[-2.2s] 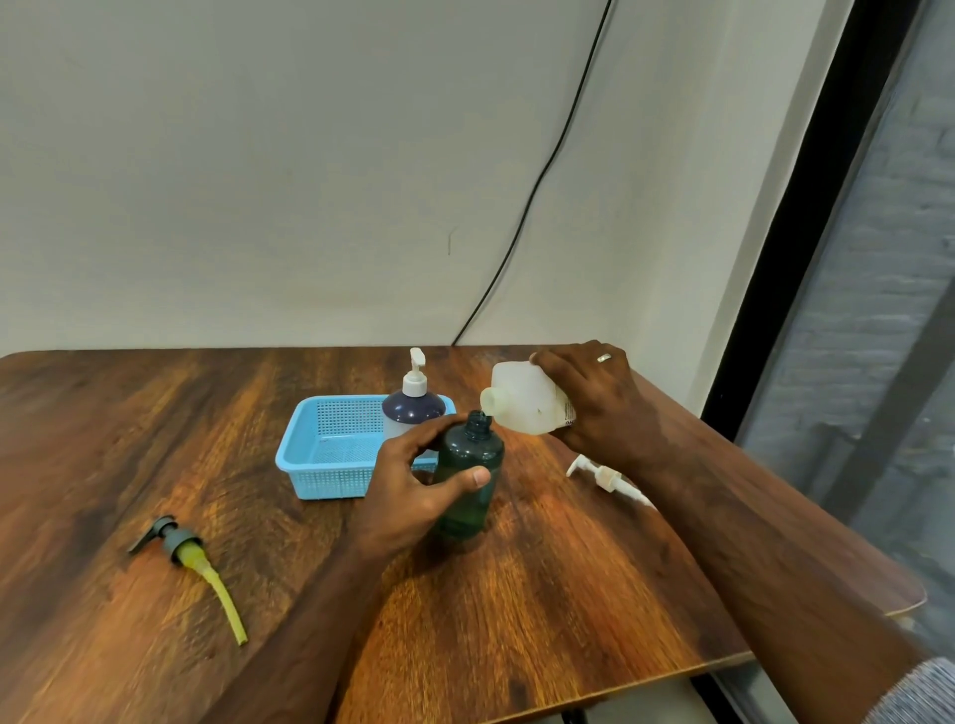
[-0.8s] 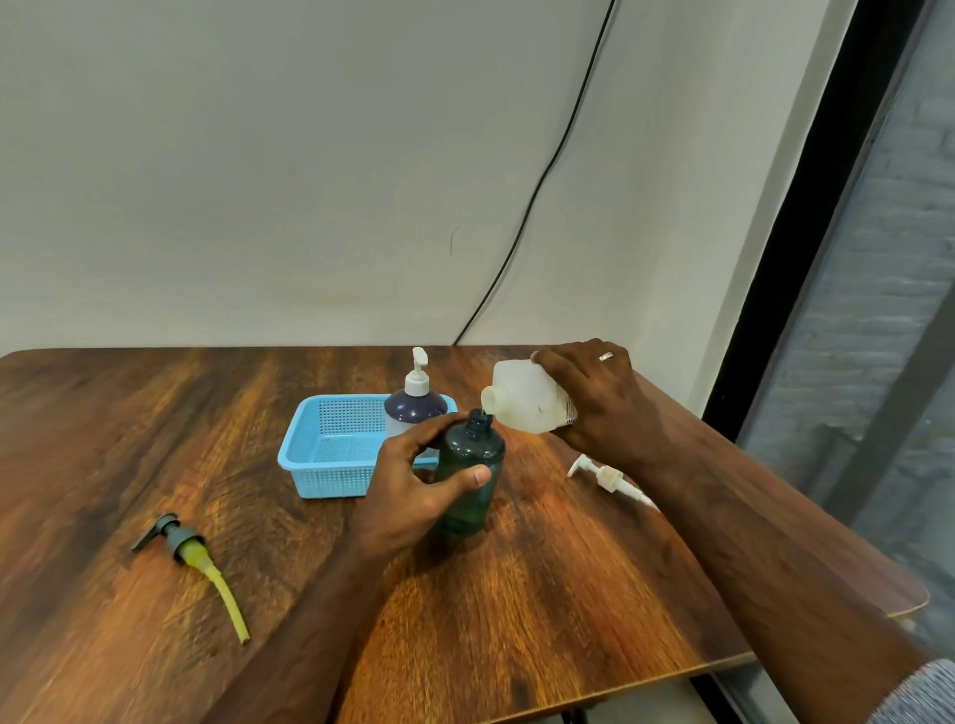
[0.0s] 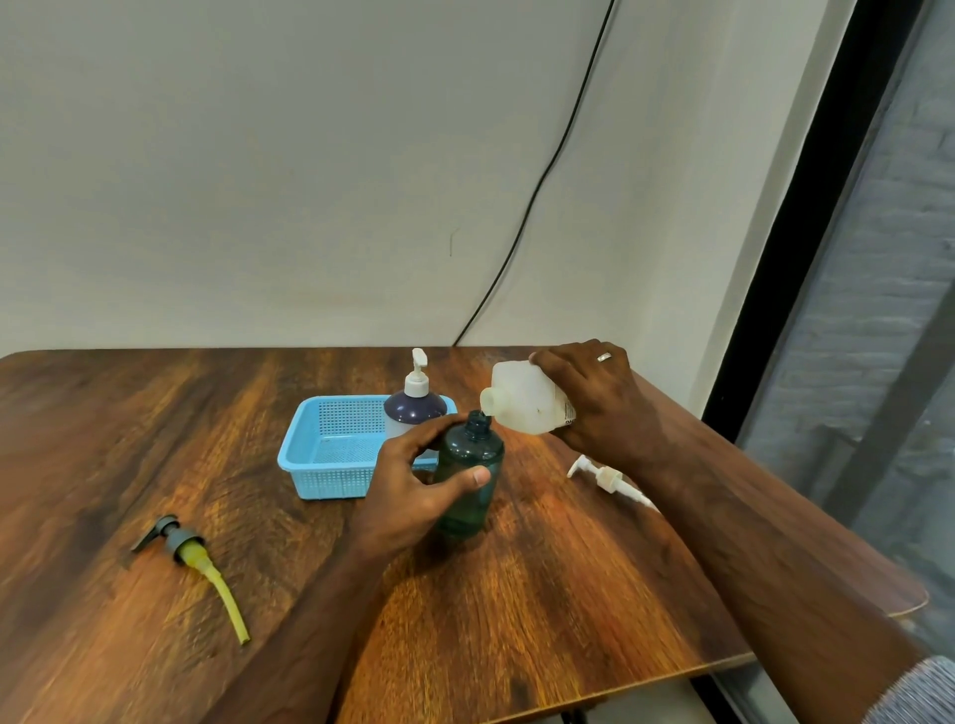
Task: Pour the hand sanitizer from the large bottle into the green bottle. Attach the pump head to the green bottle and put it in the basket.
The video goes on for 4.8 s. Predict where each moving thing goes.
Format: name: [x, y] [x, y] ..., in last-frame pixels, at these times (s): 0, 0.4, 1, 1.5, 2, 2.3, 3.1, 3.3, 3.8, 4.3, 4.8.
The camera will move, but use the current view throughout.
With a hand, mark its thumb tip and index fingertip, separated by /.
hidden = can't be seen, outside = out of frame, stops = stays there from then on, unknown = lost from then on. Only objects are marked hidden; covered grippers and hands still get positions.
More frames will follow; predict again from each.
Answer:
large translucent sanitizer bottle: [536, 397] [535, 397] [531, 405] [532, 440] [539, 451] stops
green bottle: [469, 476] [468, 476] [467, 474] [461, 470] [461, 480] [433, 491] [15, 597] [24, 592] [279, 505] [390, 501] [384, 500]
dark pump head with yellow tube: [189, 551] [189, 551] [189, 551] [189, 551] [189, 551] [189, 551] [188, 553] [189, 549] [367, 390] [470, 316] [398, 360]
left hand: [484, 467]/[465, 416] [484, 468]/[464, 417] [489, 463]/[464, 415] [480, 466]/[457, 415] [479, 473]/[460, 421] [451, 485]/[427, 430] [32, 572]/[19, 505] [42, 571]/[28, 504] [292, 491]/[275, 440] [406, 490]/[386, 440] [402, 489]/[380, 439]
right hand: [528, 423]/[533, 357] [528, 424]/[531, 358] [518, 436]/[535, 369] [495, 449]/[557, 398] [494, 479]/[552, 419] [523, 490]/[571, 460] [182, 546]/[200, 513] [155, 547]/[186, 521] [357, 386]/[371, 362] [466, 315]/[485, 293] [397, 365]/[405, 334]

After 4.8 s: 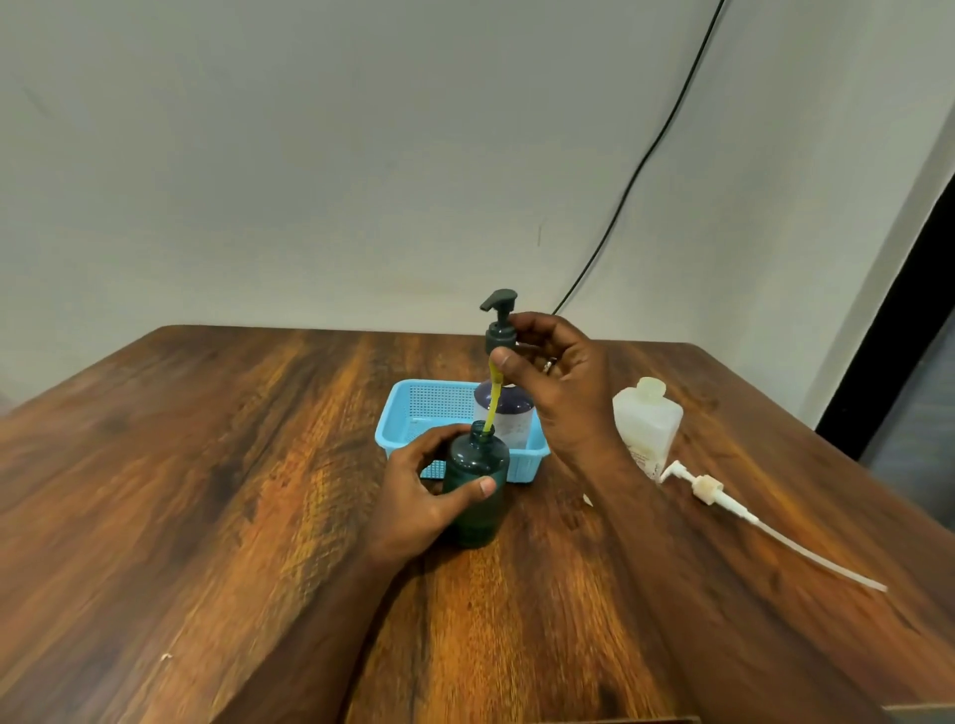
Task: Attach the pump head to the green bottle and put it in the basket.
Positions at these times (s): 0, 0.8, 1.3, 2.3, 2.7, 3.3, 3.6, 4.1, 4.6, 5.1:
green bottle: [476, 487] [475, 491] [472, 492] [472, 489] [473, 490] [470, 486] [465, 493] [469, 495] [470, 496] [439, 410]
dark pump head with yellow tube: [498, 349] [484, 413] [484, 414] [481, 412] [487, 413] [480, 410] [473, 414] [478, 413] [479, 416] [457, 336]
left hand: [494, 478]/[473, 426] [491, 482]/[470, 423] [489, 486]/[471, 426] [488, 483]/[470, 423] [487, 484]/[470, 425] [484, 483]/[468, 423] [469, 484]/[468, 439] [477, 487]/[465, 426] [490, 497]/[468, 427] [445, 414]/[425, 325]
right hand: [497, 354]/[507, 324] [464, 439]/[488, 409] [448, 443]/[494, 389] [451, 444]/[492, 389] [455, 439]/[501, 389] [463, 436]/[473, 397] [470, 434]/[456, 412] [464, 437]/[471, 413] [463, 443]/[493, 386] [440, 422]/[457, 348]

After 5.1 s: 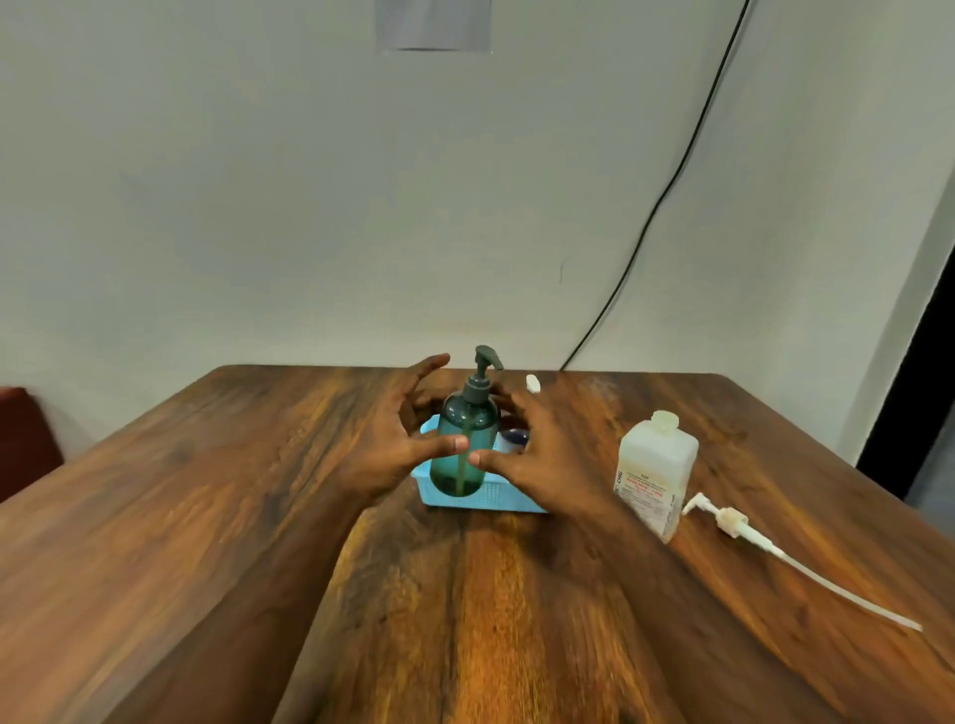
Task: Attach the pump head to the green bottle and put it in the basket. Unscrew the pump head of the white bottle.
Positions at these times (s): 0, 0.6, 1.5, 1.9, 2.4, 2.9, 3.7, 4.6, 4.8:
green bottle: [464, 442] [451, 423] [449, 442] stops
dark pump head with yellow tube: [480, 375] [455, 364] [451, 393] stops
white and navy pump bottle: [515, 440] [515, 440] [515, 440] [524, 444] [528, 419] [527, 494] [512, 526] stops
left hand: [470, 446]/[451, 365] [418, 434]/[424, 414] [424, 429]/[426, 426] [488, 438]/[485, 435] [505, 442]/[492, 432] [538, 523]/[512, 456] stops
right hand: [466, 453]/[480, 386] [438, 427]/[460, 377] [481, 418]/[483, 406] [504, 455]/[545, 408] [505, 420]/[546, 372] [502, 488]/[545, 428] [500, 465]/[524, 451] [527, 463]/[541, 435] [514, 468]/[550, 435]

